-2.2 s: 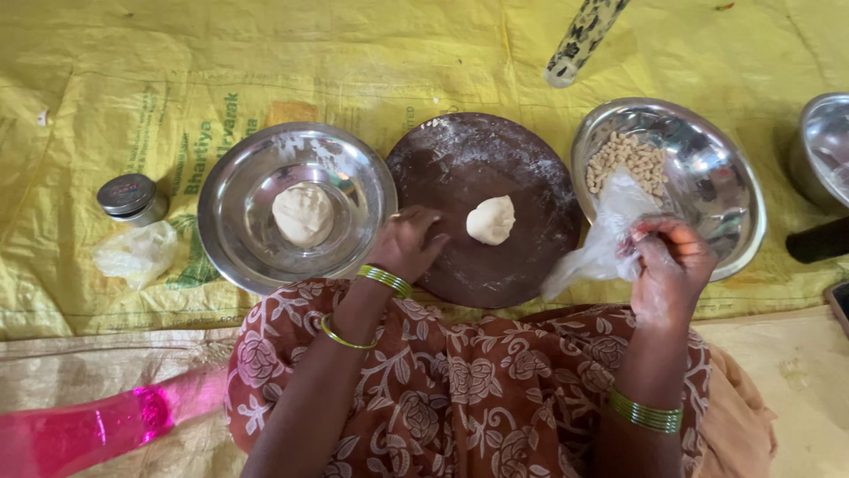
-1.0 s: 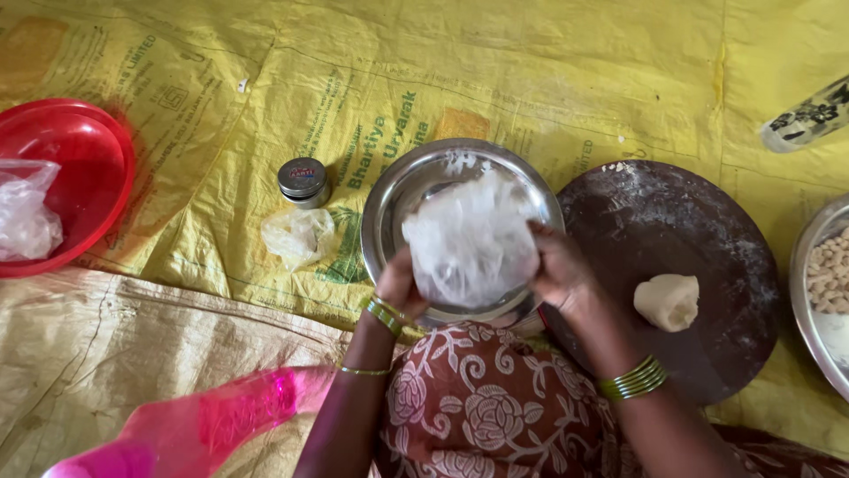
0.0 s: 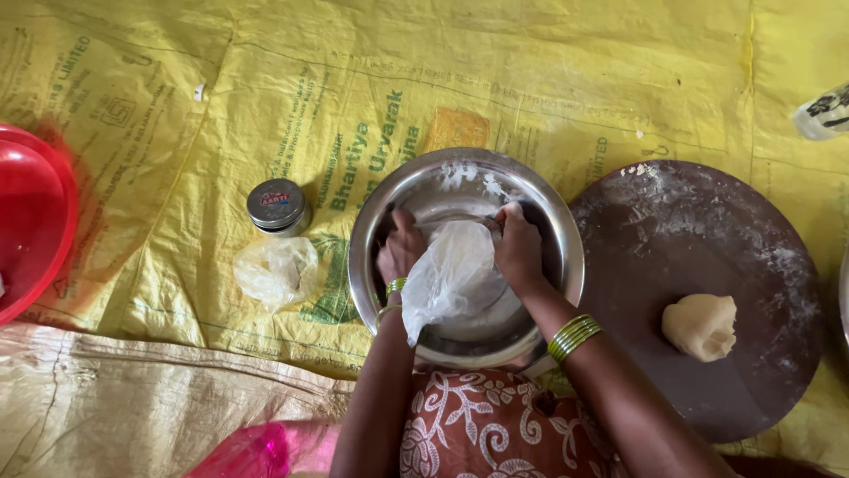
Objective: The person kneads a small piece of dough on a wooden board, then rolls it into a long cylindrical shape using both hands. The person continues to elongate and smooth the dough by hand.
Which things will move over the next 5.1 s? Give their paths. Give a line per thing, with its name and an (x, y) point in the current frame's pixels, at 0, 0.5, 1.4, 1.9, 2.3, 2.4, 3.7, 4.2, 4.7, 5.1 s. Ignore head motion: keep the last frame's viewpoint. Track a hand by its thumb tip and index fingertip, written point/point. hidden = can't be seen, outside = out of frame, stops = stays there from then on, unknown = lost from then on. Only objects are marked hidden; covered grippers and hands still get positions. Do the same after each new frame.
translucent white plastic bag: (450, 275) (450, 276) (454, 280) (467, 288) (480, 273) (479, 270) (471, 271) (472, 274) (463, 272) (453, 269)
left hand: (415, 225)/(401, 219) (419, 237)/(410, 229) (432, 302)/(417, 268) (431, 342)/(426, 310) (455, 330)/(445, 286) (454, 336)/(447, 299) (454, 226)/(436, 224) (479, 222)/(464, 209) (451, 213)/(460, 202) (417, 248)/(416, 253)
right hand: (487, 219)/(500, 217) (504, 253)/(503, 240) (503, 338)/(504, 322) (483, 332)/(465, 311) (485, 346)/(487, 315) (480, 342)/(490, 311) (493, 269)/(498, 246) (490, 270)/(485, 255) (466, 313)/(471, 246) (465, 310)/(465, 243)

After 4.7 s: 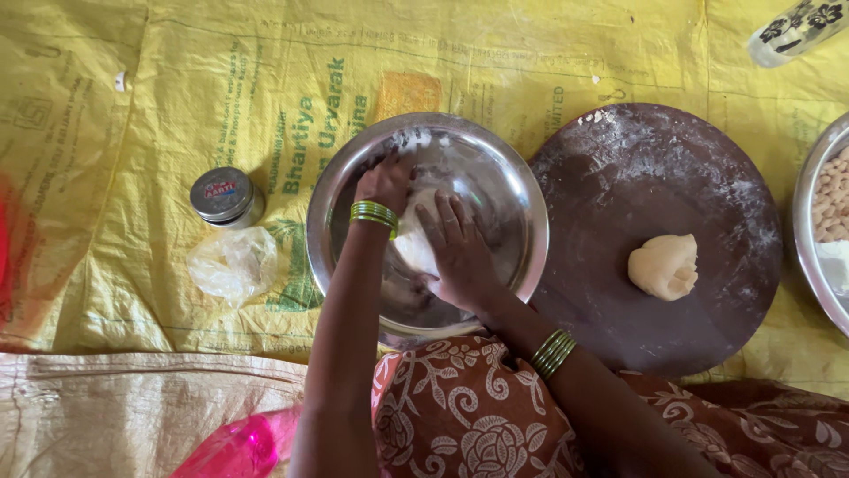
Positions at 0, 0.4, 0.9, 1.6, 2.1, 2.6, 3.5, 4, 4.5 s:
translucent white plastic bag: (421, 236) (410, 233) (418, 232) (422, 235) (456, 241) (435, 247) stops
left hand: (405, 178)/(411, 165) (373, 218)/(374, 223) (391, 200)/(385, 211) (422, 192)/(418, 186) (459, 213)/(447, 188) (681, 316)/(690, 289) (709, 304)/(688, 244) (729, 312)/(689, 227) (707, 305)/(674, 229)
right hand: (428, 278)/(421, 209) (428, 275)/(414, 207) (433, 265)/(423, 209) (430, 274)/(431, 206) (550, 269)/(555, 231) (754, 312)/(761, 302) (770, 326)/(764, 308) (749, 331)/(749, 308) (746, 327)/(760, 306)

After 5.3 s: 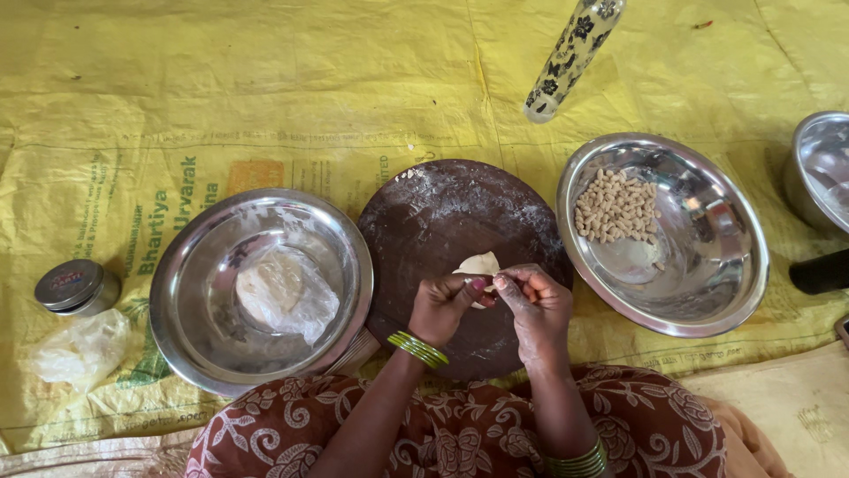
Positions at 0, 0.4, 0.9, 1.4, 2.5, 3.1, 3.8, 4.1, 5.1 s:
small piece of dough: (478, 278) (478, 278) (478, 278) (478, 278) (478, 278) (478, 278) (462, 244) (460, 242) (475, 216)
left hand: (483, 282)/(492, 283) (432, 255)/(490, 288) (437, 260)/(497, 292) (406, 250)/(475, 273) (402, 248)/(464, 268) (459, 333)/(452, 304) (450, 340)/(436, 323) (462, 333)/(446, 318) (468, 348)/(454, 346)
right hand: (500, 281)/(503, 276) (478, 290)/(476, 280) (506, 270)/(502, 275) (526, 269)/(518, 274) (518, 265)/(515, 253) (508, 265)/(508, 255) (437, 228)/(462, 230) (435, 221)/(457, 227) (462, 219)/(467, 209)

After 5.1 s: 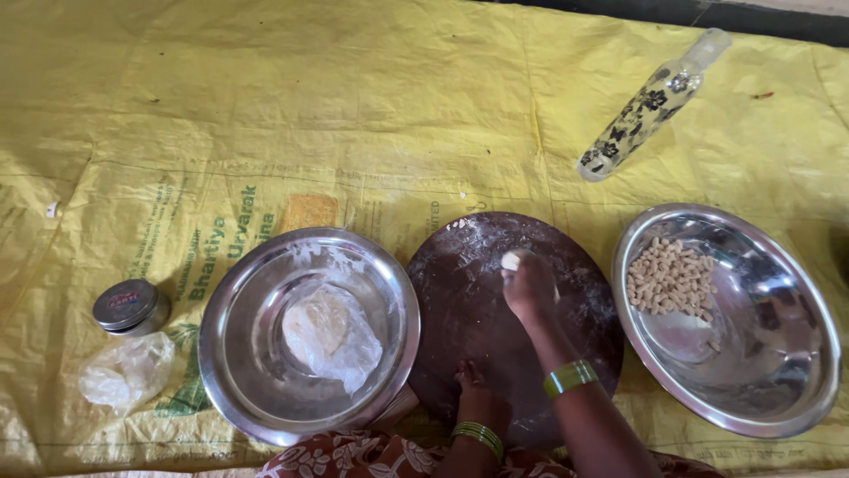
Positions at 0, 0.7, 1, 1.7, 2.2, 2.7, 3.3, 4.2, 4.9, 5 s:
small piece of dough: (519, 268) (507, 368) (514, 358) (491, 296) (521, 398) (535, 353) (507, 269) (532, 339) (477, 267) (479, 288)
left hand: (498, 407)/(482, 401) (484, 428)/(477, 428) (488, 431)/(477, 421) (498, 409)/(483, 404) (487, 420)/(481, 424) (487, 415)/(486, 414) (487, 414)/(473, 403) (463, 371)/(447, 345) (463, 381)/(453, 372) (464, 376)/(451, 371)
right hand: (505, 271)/(512, 260) (545, 395)/(533, 375) (469, 376)/(511, 336) (468, 285)/(486, 288) (499, 427)/(525, 389) (532, 358)/(561, 346) (488, 227)/(506, 252) (513, 327)/(559, 314) (451, 254)/(471, 260) (450, 279)/(471, 281)

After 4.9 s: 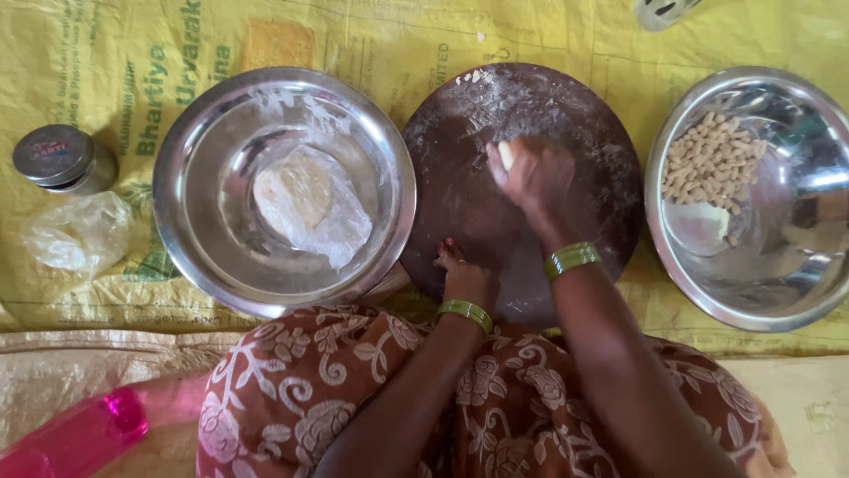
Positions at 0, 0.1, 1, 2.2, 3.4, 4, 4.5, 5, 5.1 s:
small piece of dough: (519, 159) (519, 187) (565, 257) (555, 273) (546, 193) (575, 302) (547, 173) (544, 203) (551, 224)
left hand: (483, 284)/(472, 273) (485, 279)/(469, 271) (495, 291)/(476, 265) (491, 295)/(478, 282) (493, 307)/(475, 292) (496, 309)/(480, 282) (497, 309)/(479, 290) (493, 308)/(478, 297) (493, 309)/(479, 299)
right hand: (489, 141)/(514, 151) (486, 174)/(511, 178) (569, 265)/(603, 254) (510, 303)/(528, 278) (515, 176)/(543, 182) (563, 301)/(592, 304) (516, 164)/(541, 161) (501, 190)/(530, 190) (498, 222)/(529, 212)

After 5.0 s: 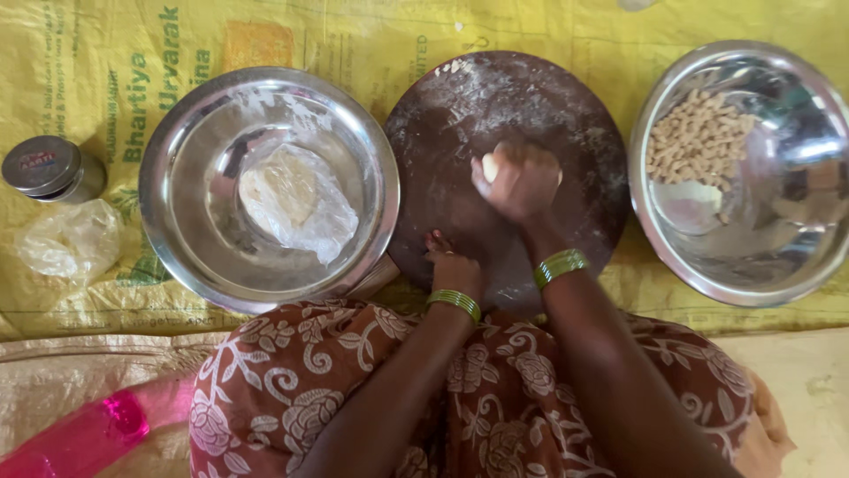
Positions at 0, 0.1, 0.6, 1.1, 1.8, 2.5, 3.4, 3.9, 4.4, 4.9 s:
small piece of dough: (515, 169) (522, 188) (542, 270) (504, 208) (528, 168) (548, 251) (516, 165) (540, 240) (512, 195) (514, 148)
left hand: (475, 278)/(461, 268) (475, 278)/(462, 271) (474, 273)/(456, 243) (475, 279)/(465, 272) (478, 277)/(465, 270) (476, 276)/(457, 248) (480, 273)/(471, 274) (480, 277)/(466, 260) (476, 285)/(464, 271) (477, 280)/(469, 278)
right hand: (473, 158)/(501, 157) (470, 190)/(501, 178) (530, 267)/(538, 270) (467, 197)/(483, 184) (495, 149)/(511, 153) (549, 250)/(579, 238) (475, 160)/(501, 147) (513, 250)/(526, 248) (477, 197)/(514, 166) (481, 141)/(509, 139)

